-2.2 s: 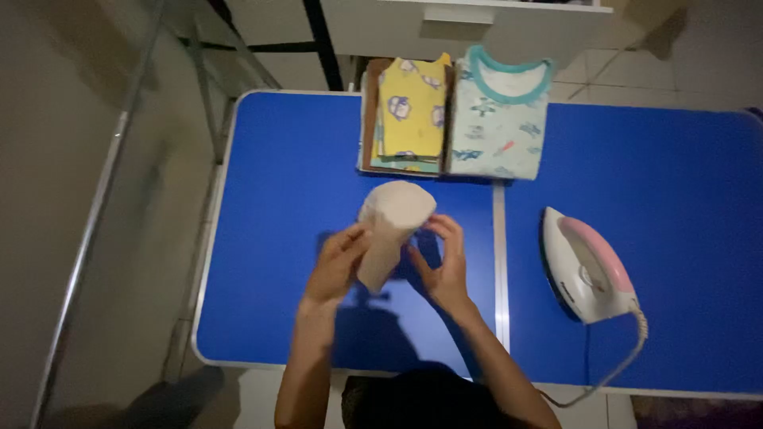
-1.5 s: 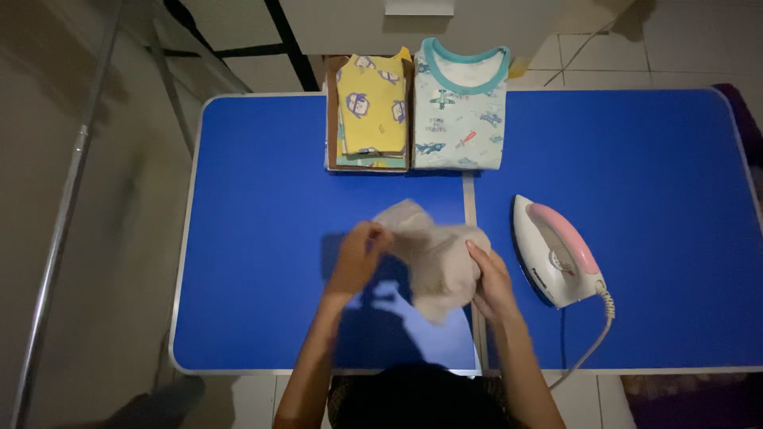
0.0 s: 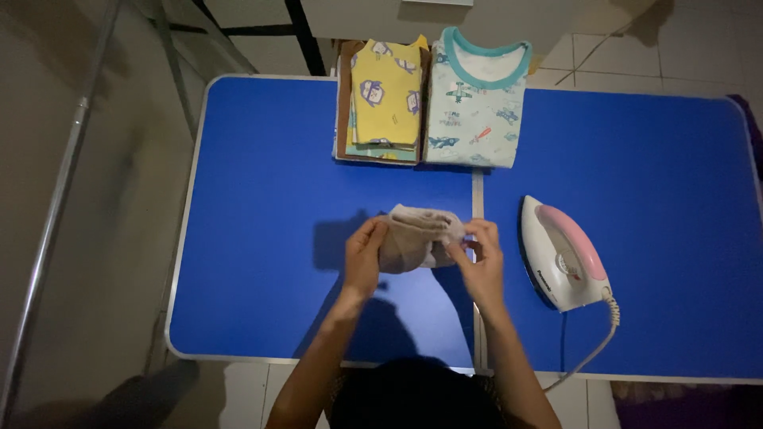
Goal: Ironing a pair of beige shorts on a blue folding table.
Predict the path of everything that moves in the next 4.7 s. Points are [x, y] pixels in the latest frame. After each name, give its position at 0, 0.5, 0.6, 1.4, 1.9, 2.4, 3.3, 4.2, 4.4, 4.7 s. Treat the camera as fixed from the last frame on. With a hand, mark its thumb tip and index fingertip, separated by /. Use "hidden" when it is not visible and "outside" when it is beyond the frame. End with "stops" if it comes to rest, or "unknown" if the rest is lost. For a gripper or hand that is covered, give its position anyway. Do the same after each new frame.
beige shorts: [420, 238] [407, 244] [411, 246] [429, 255] [412, 221] [474, 191] [403, 232] [406, 234] [402, 232] [400, 232]
left hand: [382, 224]/[396, 223] [407, 243]/[415, 242] [419, 255]/[415, 242] [409, 261]/[390, 228] [338, 189]/[318, 158] [415, 126]/[423, 99] [361, 216]/[329, 206] [344, 219]/[315, 213] [343, 227]/[315, 226] [337, 233]/[329, 241]
right hand: [445, 244]/[456, 231] [428, 256]/[434, 234] [410, 278]/[431, 233] [478, 247]/[467, 244] [508, 251]/[495, 229] [524, 265]/[522, 264] [428, 254]/[424, 238] [455, 252]/[490, 219] [528, 225]/[564, 214] [558, 208]/[579, 236]

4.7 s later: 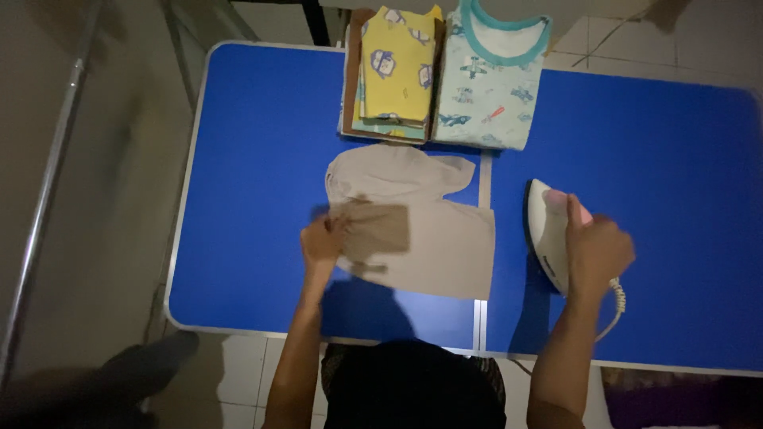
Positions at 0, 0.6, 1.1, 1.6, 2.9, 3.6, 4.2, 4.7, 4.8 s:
beige shorts: [407, 219] [398, 212] stops
white and pink iron: [570, 241] [446, 247] [453, 224] [437, 225] [441, 233] [445, 247] [441, 250] [437, 270] [436, 270]
left hand: [342, 218]/[334, 226] [338, 211]/[333, 222] [333, 209]/[326, 222] [334, 208]/[327, 227] [349, 228]/[348, 205] [344, 231]/[347, 208] stops
right hand: [572, 200]/[592, 229] [422, 258]/[456, 249] [426, 226]/[463, 228] [408, 224]/[445, 223] [421, 231]/[445, 226] [422, 256]/[446, 240] [413, 250]/[441, 237] [415, 277]/[446, 254] [415, 273]/[445, 250]

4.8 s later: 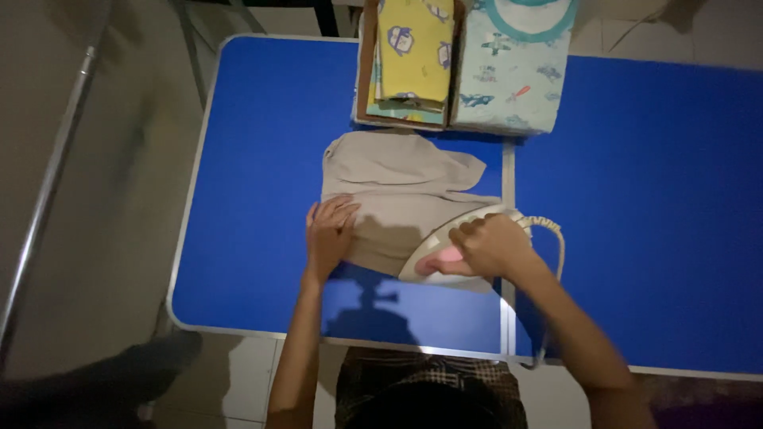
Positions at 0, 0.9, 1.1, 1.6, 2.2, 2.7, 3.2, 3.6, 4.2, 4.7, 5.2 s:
beige shorts: [405, 203] [401, 195] [399, 196] [399, 193] [396, 195] [395, 201] [399, 206] [396, 202] stops
white and pink iron: [465, 250] [412, 215] [401, 225] [394, 219] [391, 222] [440, 223] [463, 258] [459, 252] [456, 269] [451, 277] [412, 249]
left hand: [351, 217]/[354, 204] [340, 196]/[325, 203] [337, 195]/[326, 199] [333, 198]/[328, 203] [334, 200]/[327, 201] [331, 199]/[324, 199] [331, 195]/[323, 198] [325, 199]/[322, 191] [320, 190]/[314, 185] [337, 202]/[306, 184] [324, 200]/[319, 194]
right hand: [433, 266]/[466, 242] [381, 211]/[414, 205] [374, 225]/[404, 216] [359, 220]/[393, 206] [357, 220]/[386, 211] [409, 217]/[440, 210] [447, 285]/[461, 257] [435, 258]/[458, 236] [434, 293]/[454, 265] [432, 297]/[452, 268] [383, 256]/[405, 234]

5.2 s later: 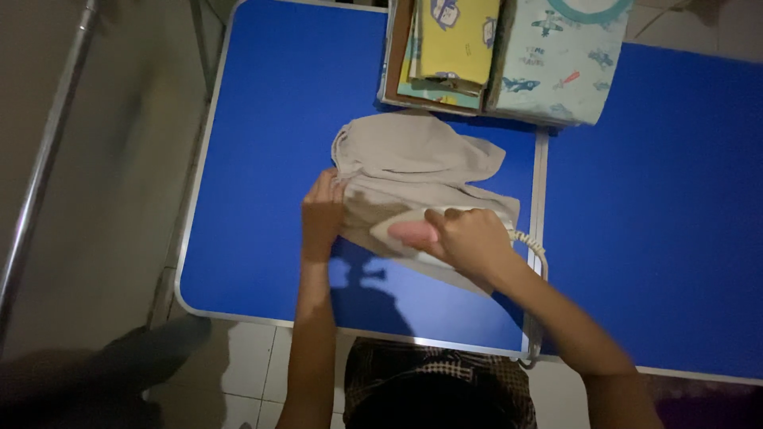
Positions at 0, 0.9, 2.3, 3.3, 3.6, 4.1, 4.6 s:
beige shorts: [418, 191] [407, 190] [407, 181] [435, 199] [431, 196] [422, 197] [420, 198]
white and pink iron: [441, 238] [440, 241] [508, 280] [503, 251] [468, 235] [471, 234] [463, 233]
left hand: [343, 182]/[338, 175] [331, 173]/[324, 167] [425, 231]/[426, 201] [355, 220]/[348, 218] [366, 225]/[355, 219] [354, 213]/[344, 212] [368, 225]/[375, 209]
right hand: [410, 245]/[433, 223] [415, 252]/[435, 229] [486, 297]/[500, 265] [476, 256]/[506, 240] [441, 232]/[474, 220] [441, 232]/[476, 220] [434, 233]/[471, 223]

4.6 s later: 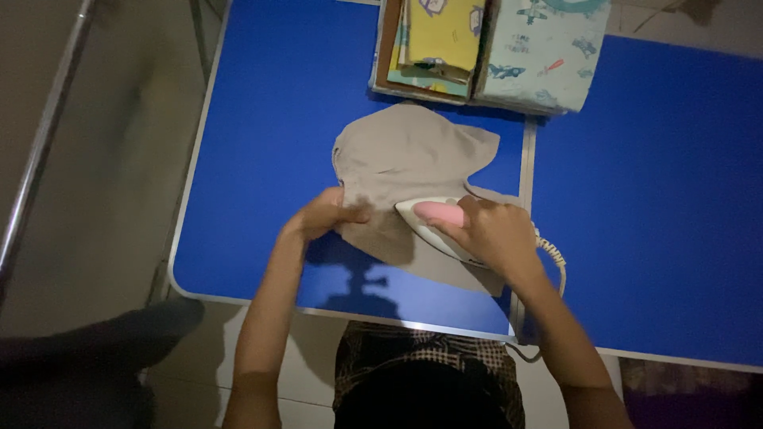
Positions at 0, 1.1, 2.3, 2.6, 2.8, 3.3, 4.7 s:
white and pink iron: [460, 226] [466, 222] [459, 229] [428, 238] [431, 214] [434, 238] [462, 217]
left hand: [366, 218]/[373, 202] [343, 211]/[348, 175] [394, 291]/[380, 264] [393, 290]/[379, 270] [390, 290]/[377, 273] [385, 284]/[373, 270] [375, 278]/[370, 270]
right hand: [431, 226]/[468, 217] [435, 214]/[474, 207] [428, 227]/[461, 217] [395, 233]/[428, 227] [401, 202]/[433, 195] [406, 240]/[431, 226] [430, 211]/[472, 203]

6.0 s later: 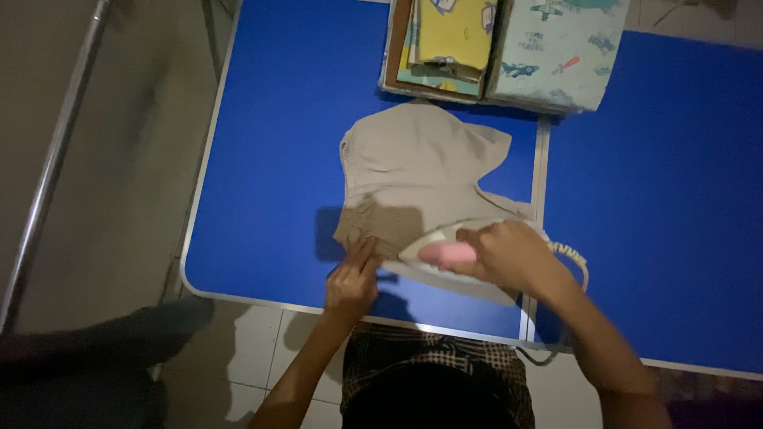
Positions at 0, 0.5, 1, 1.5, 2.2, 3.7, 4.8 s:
white and pink iron: [471, 253] [488, 240] [485, 246] [464, 235] [436, 229] [430, 224] [417, 227]
left hand: [369, 265]/[375, 253] [368, 268]/[378, 248] [384, 257]/[383, 240] [392, 271]/[378, 255] [389, 277]/[386, 270] [348, 201]/[343, 204] [348, 205]/[343, 204]
right hand: [442, 269]/[464, 248] [460, 236]/[493, 224] [456, 258]/[478, 235] [443, 228]/[462, 209] [409, 230]/[432, 210] [398, 211]/[433, 208] [389, 232]/[405, 208]

